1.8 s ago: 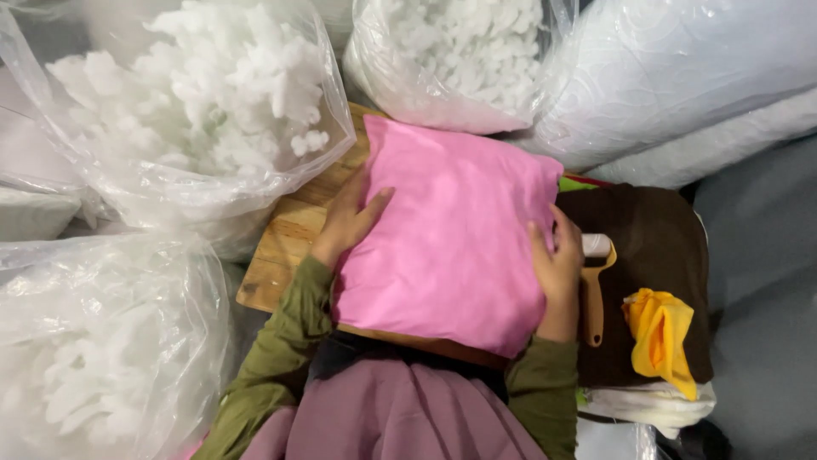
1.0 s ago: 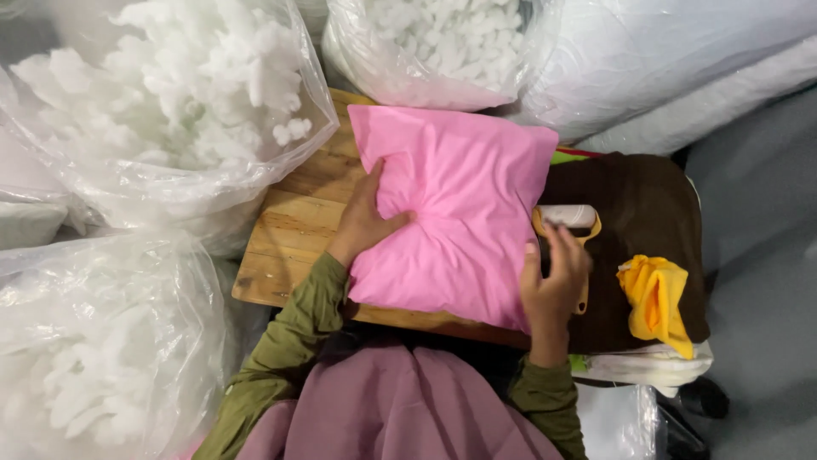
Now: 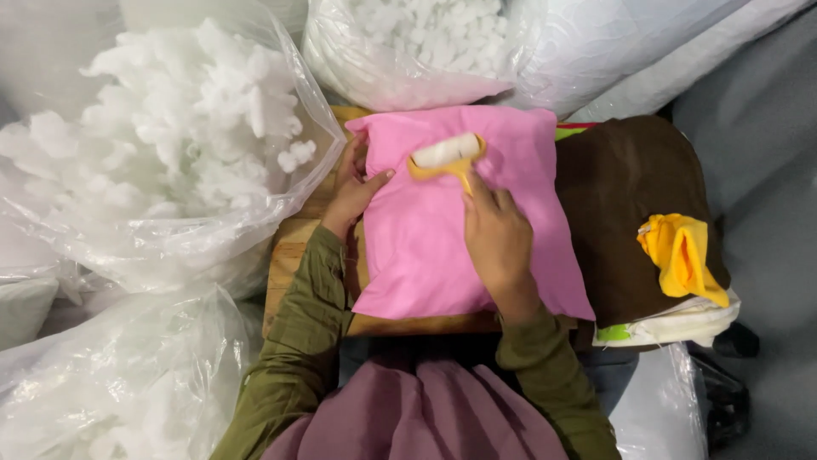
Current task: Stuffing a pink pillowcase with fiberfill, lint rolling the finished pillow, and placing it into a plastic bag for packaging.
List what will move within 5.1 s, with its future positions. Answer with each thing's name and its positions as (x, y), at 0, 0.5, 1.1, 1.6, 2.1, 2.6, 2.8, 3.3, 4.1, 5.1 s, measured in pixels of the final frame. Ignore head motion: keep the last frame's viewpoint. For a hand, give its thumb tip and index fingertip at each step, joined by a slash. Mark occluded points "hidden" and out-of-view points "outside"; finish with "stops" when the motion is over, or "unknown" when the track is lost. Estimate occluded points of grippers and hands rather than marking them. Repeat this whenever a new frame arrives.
yellow-handled lint roller: (457, 170) (504, 255) (468, 198) (517, 219) (530, 208) (501, 157) (525, 186) (602, 222) (556, 247) (579, 226)
left hand: (390, 172)/(360, 130) (382, 169)/(360, 143) (374, 164)/(361, 139) (375, 167)/(365, 148) (385, 169)/(376, 151) (384, 177)/(374, 160) (379, 172)/(369, 156) (379, 168)/(365, 153) (369, 165)/(362, 148) (373, 175)/(362, 162)
right hand: (463, 197)/(469, 172) (499, 275)/(504, 245) (452, 220)/(458, 194) (492, 274)/(496, 242) (483, 253)/(481, 226) (462, 185)/(467, 163) (484, 228)/(485, 197) (578, 267)/(583, 237) (598, 308)/(593, 273) (593, 262)/(587, 233)

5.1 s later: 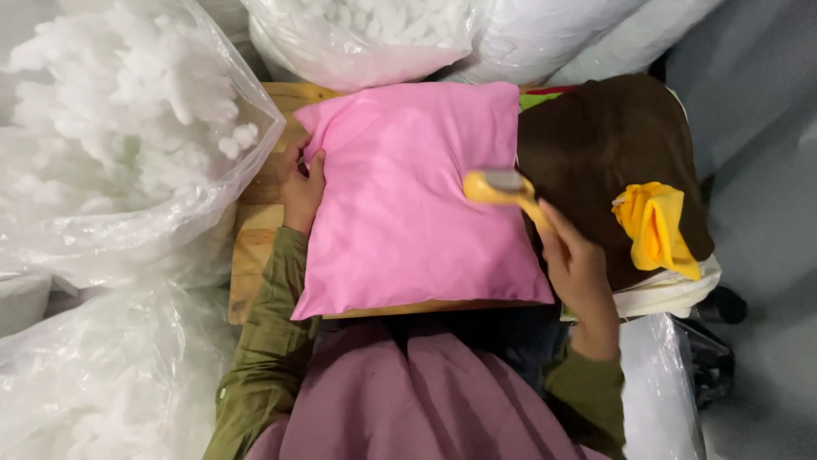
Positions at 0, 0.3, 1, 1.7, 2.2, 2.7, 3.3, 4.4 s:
yellow-handled lint roller: (513, 198) (552, 254) (492, 240) (485, 142) (540, 263) (451, 156) (488, 214) (400, 194)
left hand: (327, 151)/(315, 138) (336, 217)/(307, 164) (405, 260)/(349, 202) (415, 269)/(354, 208) (420, 274)/(361, 204) (419, 265)/(359, 203) (421, 271)/(360, 205) (424, 280)/(360, 204)
right hand: (547, 236)/(542, 205) (590, 294)/(582, 258) (527, 288)/(527, 251) (499, 162)/(501, 133) (557, 305)/(554, 271) (459, 184)/(457, 149) (499, 250)/(497, 219) (416, 200)/(407, 170)

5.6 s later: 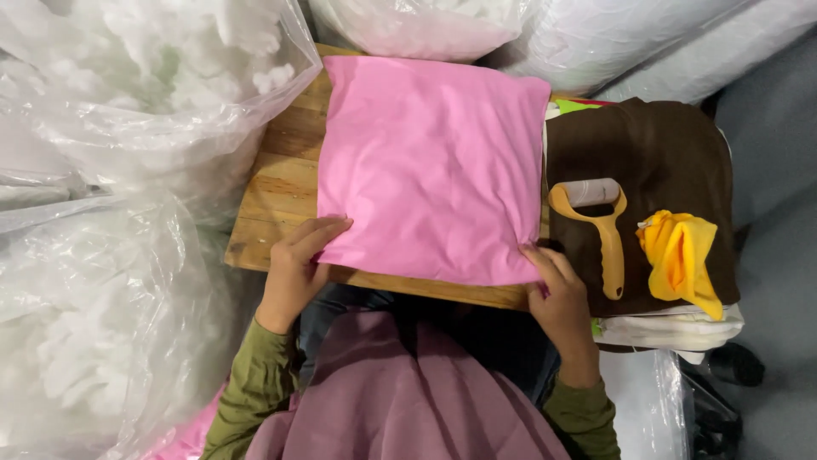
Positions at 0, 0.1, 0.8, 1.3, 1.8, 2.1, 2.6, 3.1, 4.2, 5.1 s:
pink pillow: (431, 172) (429, 176) (423, 202) (424, 172) (430, 175) (427, 175) (427, 181) (435, 189) stops
yellow-handled lint roller: (600, 224) (600, 224) (600, 224) (592, 176) (396, 82) (434, 175) (503, 123) (525, 182) (523, 257) (546, 192)
left hand: (323, 264)/(348, 222) (323, 241)/(334, 208) (358, 124)/(331, 41) (353, 152)/(309, 105) (374, 159)/(337, 101) (369, 162)/(338, 108) (376, 177)/(349, 116) (373, 166)/(346, 119) (363, 168)/(340, 123) (364, 172)/(341, 127)
right hand: (538, 287)/(523, 246) (567, 268)/(559, 244) (606, 134)/(619, 121) (609, 230)/(624, 197) (415, 111)/(412, 91) (465, 232)/(458, 203) (522, 165)/(518, 144) (539, 236)/(541, 205) (538, 304)/(542, 272) (557, 233)/(562, 207)

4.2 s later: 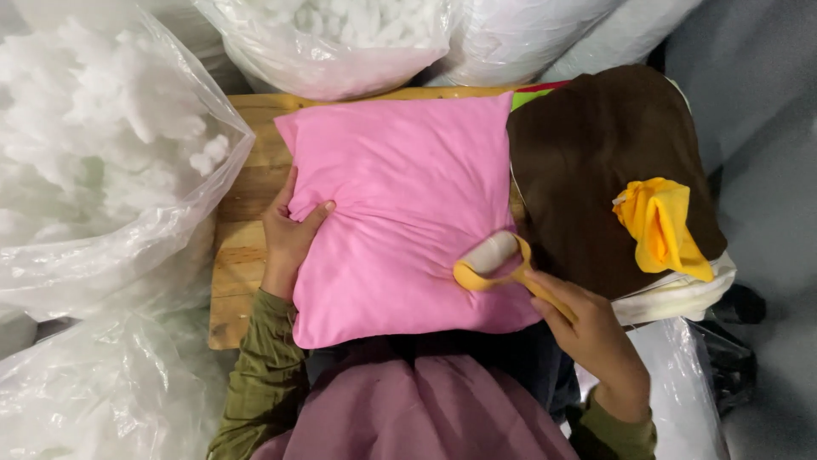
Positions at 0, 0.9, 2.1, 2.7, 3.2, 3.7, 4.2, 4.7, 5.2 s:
pink pillow: (406, 217) (405, 217) (402, 213) (417, 221) (422, 193) stops
yellow-handled lint roller: (508, 271) (512, 199) (585, 178) stops
clear plastic packaging bag: hidden hidden (646, 439) (729, 371) (500, 249) (478, 220) (469, 200) (465, 218) (459, 203)
left hand: (330, 209)/(295, 168) (332, 214)/(296, 174) (333, 226)/(325, 202) (342, 237)/(333, 191) (423, 281)/(365, 191) (383, 192)/(377, 154) (539, 350)/(552, 295) (462, 307)/(455, 296) (454, 291)/(465, 281)
right hand: (535, 307)/(532, 274) (537, 233)/(536, 207) (624, 426)/(619, 428) outside (600, 261)/(607, 221) (583, 326)/(594, 316) (536, 335)/(522, 327) (506, 324)/(504, 321) (502, 263)/(543, 256)

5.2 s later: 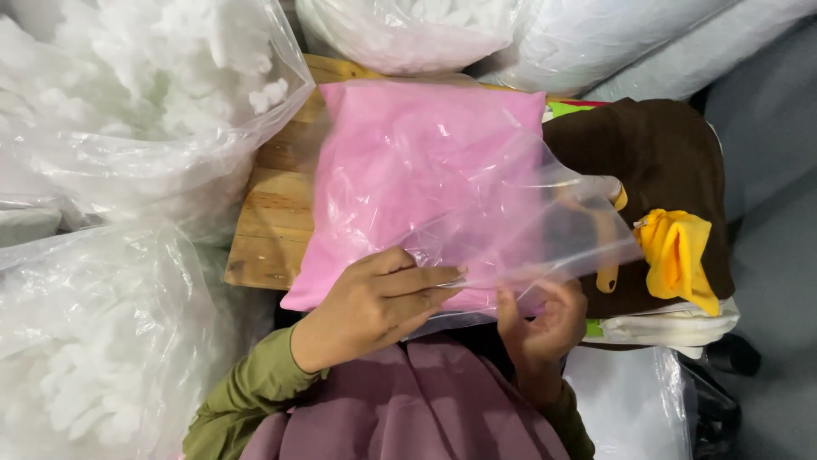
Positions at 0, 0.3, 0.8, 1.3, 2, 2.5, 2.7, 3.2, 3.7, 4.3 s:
pink pillow: (428, 192) (428, 192) (409, 188) (663, 221) (536, 248) (471, 303) (462, 303) (473, 271) (469, 255) (489, 243)
clear plastic packaging bag: (466, 211) (414, 197) (357, 184) (435, 168) (401, 138) (409, 165) (410, 161) (412, 157) (402, 169) (467, 161)
left hand: (442, 293)/(455, 286) (291, 218)/(315, 199) (306, 223)/(348, 180) (341, 140)/(362, 74) (426, 174)/(468, 125) (418, 218)/(466, 175) (414, 238)/(476, 206) (421, 259)/(467, 223) (453, 262)/(479, 239) (402, 233)/(372, 208)
right hand: (496, 280)/(538, 282) (533, 297)/(539, 256) (473, 205)/(492, 172) (724, 308)/(763, 266) (594, 327)/(582, 261) (497, 265)/(468, 238) (486, 250)/(469, 219) (501, 263)/(507, 236) (442, 228)/(447, 171) (487, 201)/(512, 160)

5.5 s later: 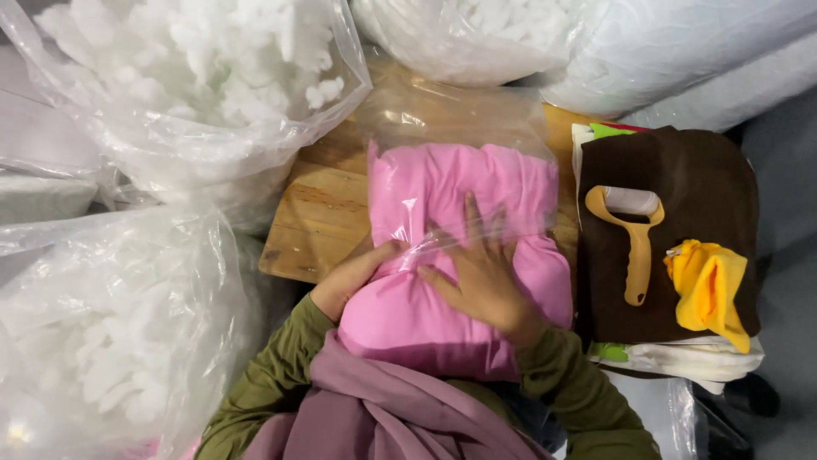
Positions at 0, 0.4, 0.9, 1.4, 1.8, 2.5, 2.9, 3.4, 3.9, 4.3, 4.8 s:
pink pillow: (457, 258) (450, 217) (451, 225) (455, 210) (501, 259) (475, 221) (486, 225) (480, 182) (463, 221) (447, 194) (452, 168)
clear plastic packaging bag: (462, 172) (439, 149) (447, 156) (458, 154) (510, 187) (481, 161) (489, 166) (473, 158) (464, 195) (450, 172) (454, 172)
left hand: (413, 243)/(392, 228) (407, 235)/(383, 221) (500, 362)/(497, 312) (467, 248)/(470, 198) (495, 332)/(508, 300) (342, 348)/(359, 273) (414, 268)/(412, 218) (406, 266)/(412, 232) (387, 273)/(392, 260) (435, 281)/(439, 271) (432, 285)/(445, 259)
right hand: (416, 266)/(423, 222) (422, 182)/(429, 143) (518, 224)/(547, 203) (550, 231)/(548, 252) (614, 292)/(610, 285) (459, 253)/(468, 208) (442, 322)/(434, 252) (452, 221)/(456, 171) (461, 305)/(459, 248) (455, 340)/(431, 261) (501, 183)/(500, 151)

